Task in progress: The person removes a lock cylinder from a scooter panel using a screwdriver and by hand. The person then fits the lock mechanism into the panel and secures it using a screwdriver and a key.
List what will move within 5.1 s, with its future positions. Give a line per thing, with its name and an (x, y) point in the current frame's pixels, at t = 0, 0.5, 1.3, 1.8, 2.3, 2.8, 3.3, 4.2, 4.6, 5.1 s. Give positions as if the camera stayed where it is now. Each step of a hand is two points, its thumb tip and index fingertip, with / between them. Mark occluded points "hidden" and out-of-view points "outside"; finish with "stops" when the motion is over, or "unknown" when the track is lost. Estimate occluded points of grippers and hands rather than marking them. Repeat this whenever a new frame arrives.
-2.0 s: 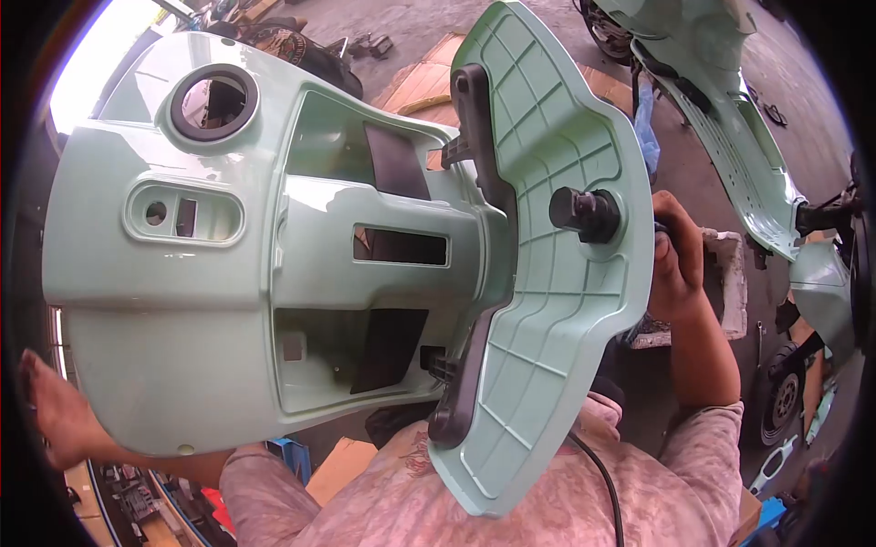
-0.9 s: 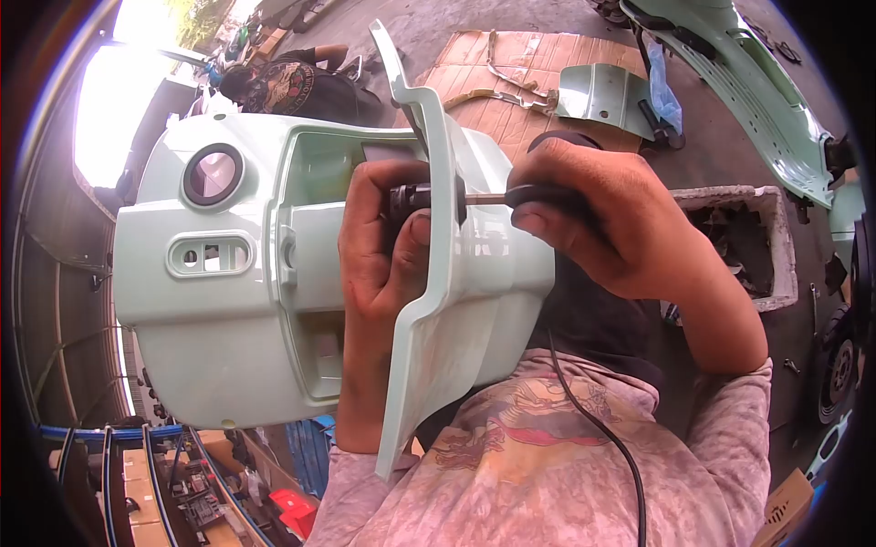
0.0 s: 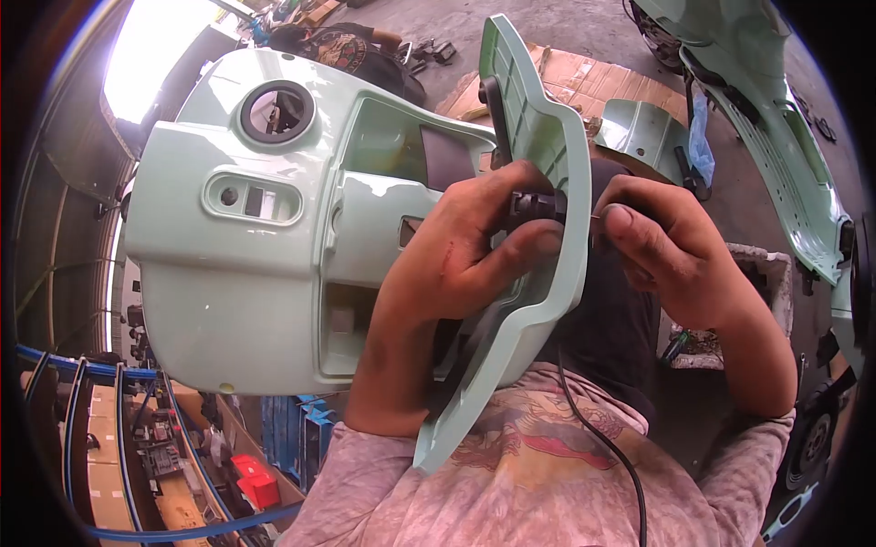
mint green scooter front panel: (322, 226) (302, 257) (301, 270) (301, 265) stops
mint green ribbed compartment lid: (541, 280) (515, 307) (499, 300) (485, 291) (476, 285) (481, 299) (486, 297) (480, 305) (491, 304) (487, 302)
black lock cylinder: (537, 206) (516, 209) (472, 215) (458, 202) (440, 211) (445, 220) (465, 212) (449, 220) (467, 214) (459, 220)
black-handled screwdriver: (602, 219) (629, 221) (602, 215) (588, 216) (575, 216) hidden hidden hidden (596, 250) (590, 236)
left hand: (571, 249)/(560, 217) (553, 188)/(550, 217) (464, 229)/(499, 209) (471, 217)/(493, 210) (436, 220)/(478, 214) (431, 258)/(462, 207) (452, 234)/(473, 195) (447, 262)/(463, 201) (473, 251)/(477, 209) (448, 255)/(469, 204)
right hand: (603, 208)/(597, 245) (605, 233)/(599, 231) (577, 240)/(569, 212) (566, 236)/(550, 202) (557, 235)/(552, 200) (544, 199)/(550, 239) (534, 217)/(556, 232) (539, 212)/(554, 244) (557, 181)/(579, 254) (542, 214)/(561, 242)

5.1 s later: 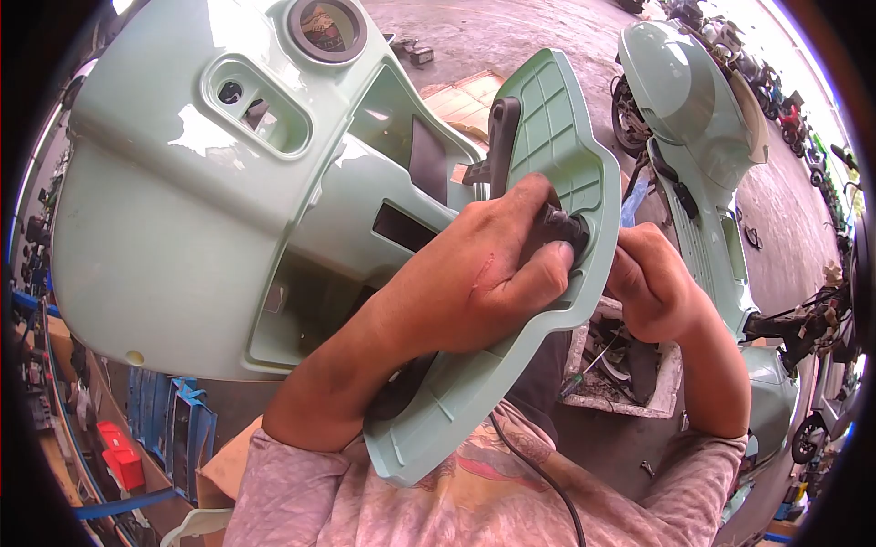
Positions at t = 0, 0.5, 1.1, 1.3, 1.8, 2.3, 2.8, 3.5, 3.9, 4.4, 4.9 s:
mint green scooter front panel: (301, 202) (300, 202) (302, 201) (301, 202) (298, 203) (282, 204) (288, 203) (298, 203) (302, 202) (256, 258) (263, 220)
mint green ribbed compartment lid: (531, 308) (530, 306) (540, 286) (538, 287) (536, 298) (542, 313) (547, 310) (545, 315) (535, 302) (413, 314) (348, 293)
black lock cylinder: (563, 228) (563, 223) (569, 228) (568, 227) (564, 220) (582, 226) (588, 223) (584, 228) (580, 218) (429, 189) hidden
black-handled screwdriver: (620, 273) (622, 260) (629, 261) (630, 260) (629, 259) hidden hidden hidden hidden (498, 214) (372, 178)
left hand: (572, 258)/(551, 215) (578, 248)/(552, 223) (562, 241)/(543, 219) (561, 243)/(541, 215) (587, 255)/(553, 213) (611, 272)/(570, 217) (584, 267)/(568, 213) (610, 267)/(567, 233) (587, 247)/(572, 191) unknown
right hand: (599, 245)/(579, 271) (590, 265)/(578, 220) (594, 257)/(585, 224) (595, 258)/(585, 222) (596, 257)/(587, 227) (606, 259)/(596, 232) (610, 261)/(598, 228) (611, 261)/(598, 224) (612, 247)/(590, 210) (477, 220)/(490, 207) (371, 198)/(399, 191)

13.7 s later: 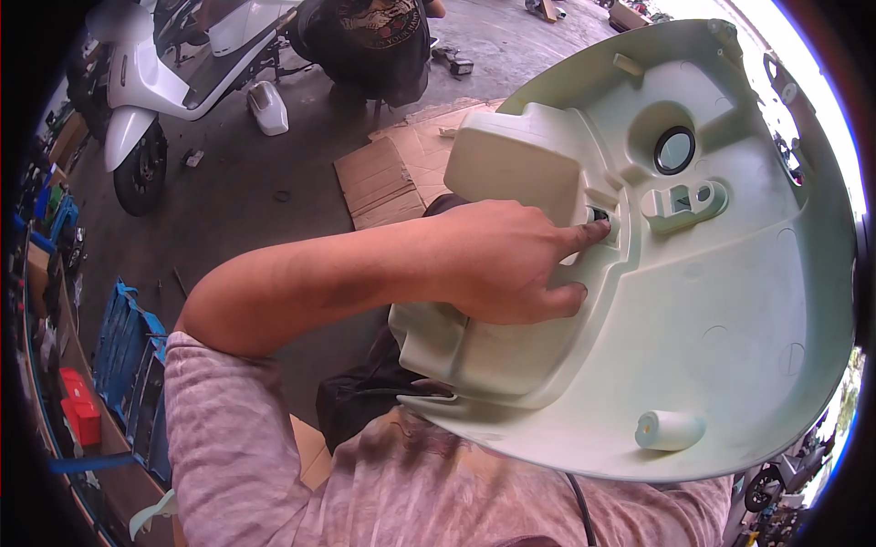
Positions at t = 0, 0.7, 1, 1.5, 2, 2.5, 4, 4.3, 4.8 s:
mint green scooter front panel: (630, 267) (616, 279) (523, 212) (543, 232) (626, 259) (597, 264) (609, 251) (623, 275) (621, 257)
left hand: (567, 290)/(585, 223) (555, 289)/(568, 222) (540, 278)/(540, 224) (576, 265)/(546, 232) (588, 261)/(537, 247) (573, 259)/(542, 251) (561, 273)/(567, 270) (557, 272)/(560, 272) (580, 266)/(539, 276)
right hand: (645, 222)/(626, 235) (642, 236)/(623, 249) (648, 256)/(627, 265) (629, 256)/(622, 242) (620, 235)/(613, 219) (619, 243)/(611, 227) (580, 232)/(576, 229) (591, 242)/(586, 239) (619, 252)/(612, 252)

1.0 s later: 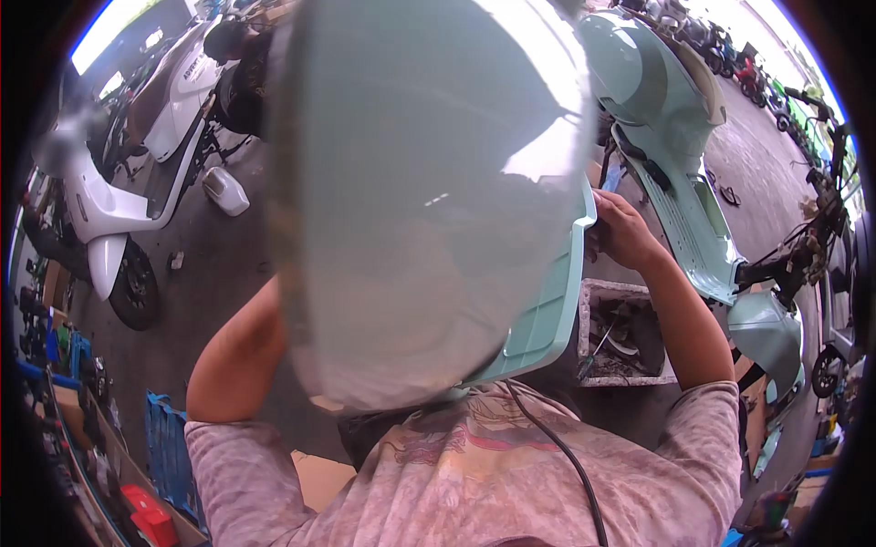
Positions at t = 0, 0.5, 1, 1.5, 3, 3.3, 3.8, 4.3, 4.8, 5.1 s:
mint green scooter front panel: (431, 205) (449, 216) (543, 205) (509, 224) (530, 204) (553, 222) (538, 206) (546, 217) stops
left hand: (444, 263)/(440, 210) (465, 237)/(448, 216) (487, 227)/(450, 233) (459, 233)/(444, 236) (474, 249)/(490, 242) (467, 249)/(482, 246) (475, 236)/(456, 259) (491, 234)/(449, 251) (487, 224)/(450, 241) (488, 227)/(451, 243)
right hand: (589, 191)/(574, 208) (561, 200)/(549, 189) (535, 184)/(522, 172) (534, 193)/(521, 180) (507, 198)/(505, 196) (522, 202)/(519, 201) (548, 201)/(544, 203) (557, 197)/(553, 202) stops

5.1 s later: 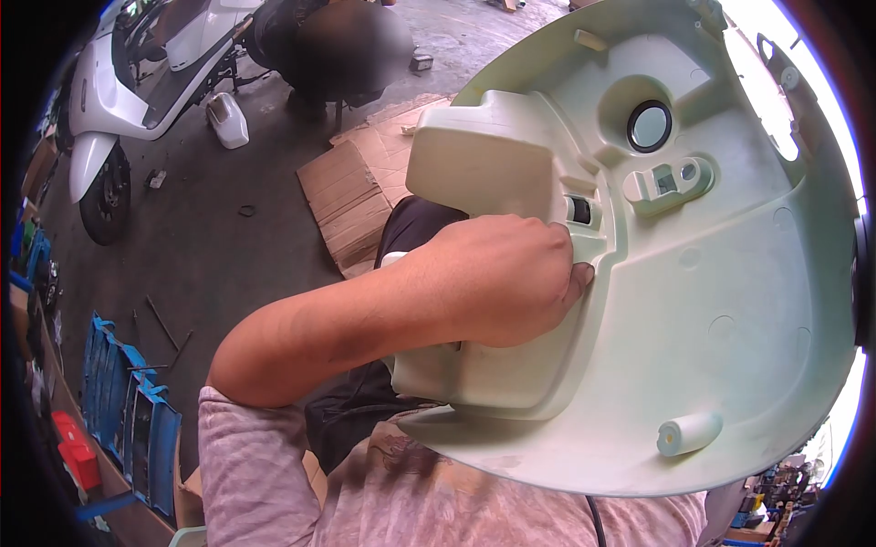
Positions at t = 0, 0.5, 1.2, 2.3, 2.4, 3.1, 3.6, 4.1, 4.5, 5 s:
mint green scooter front panel: (616, 269) (617, 270) (615, 269) (619, 271) (613, 268) (444, 203) (422, 199) (388, 190) (347, 183) (311, 196)
mint green ribbed compartment lid: hidden hidden hidden hidden hidden (527, 318) (550, 274) (577, 280) (588, 264) (589, 259)
black lock cylinder: (580, 209) (580, 210) (578, 210) (573, 210) (569, 207) (557, 223) (579, 219) (605, 242) (594, 243) (590, 244)
black-handled screwdriver: hidden hidden hidden hidden hidden (590, 243) (618, 251) (635, 267) (628, 270) (625, 270)
left hand: (581, 273)/(530, 272) (578, 273)/(527, 271) (576, 275)/(526, 267) (564, 279)/(534, 255) (564, 275)/(535, 247) (438, 196)/(443, 177) (309, 160)/(342, 140) (236, 161)/(268, 137) (163, 176)/(193, 146) (96, 207)/(128, 168)
right hand: (628, 252)/(616, 257) (627, 247)/(614, 256) (630, 242)/(616, 257) (630, 235)/(614, 260) (629, 232)/(612, 258) (600, 212)/(601, 267) (627, 226)/(619, 268) (638, 264)/(619, 267) (617, 275)/(625, 256) (608, 274)/(628, 248)

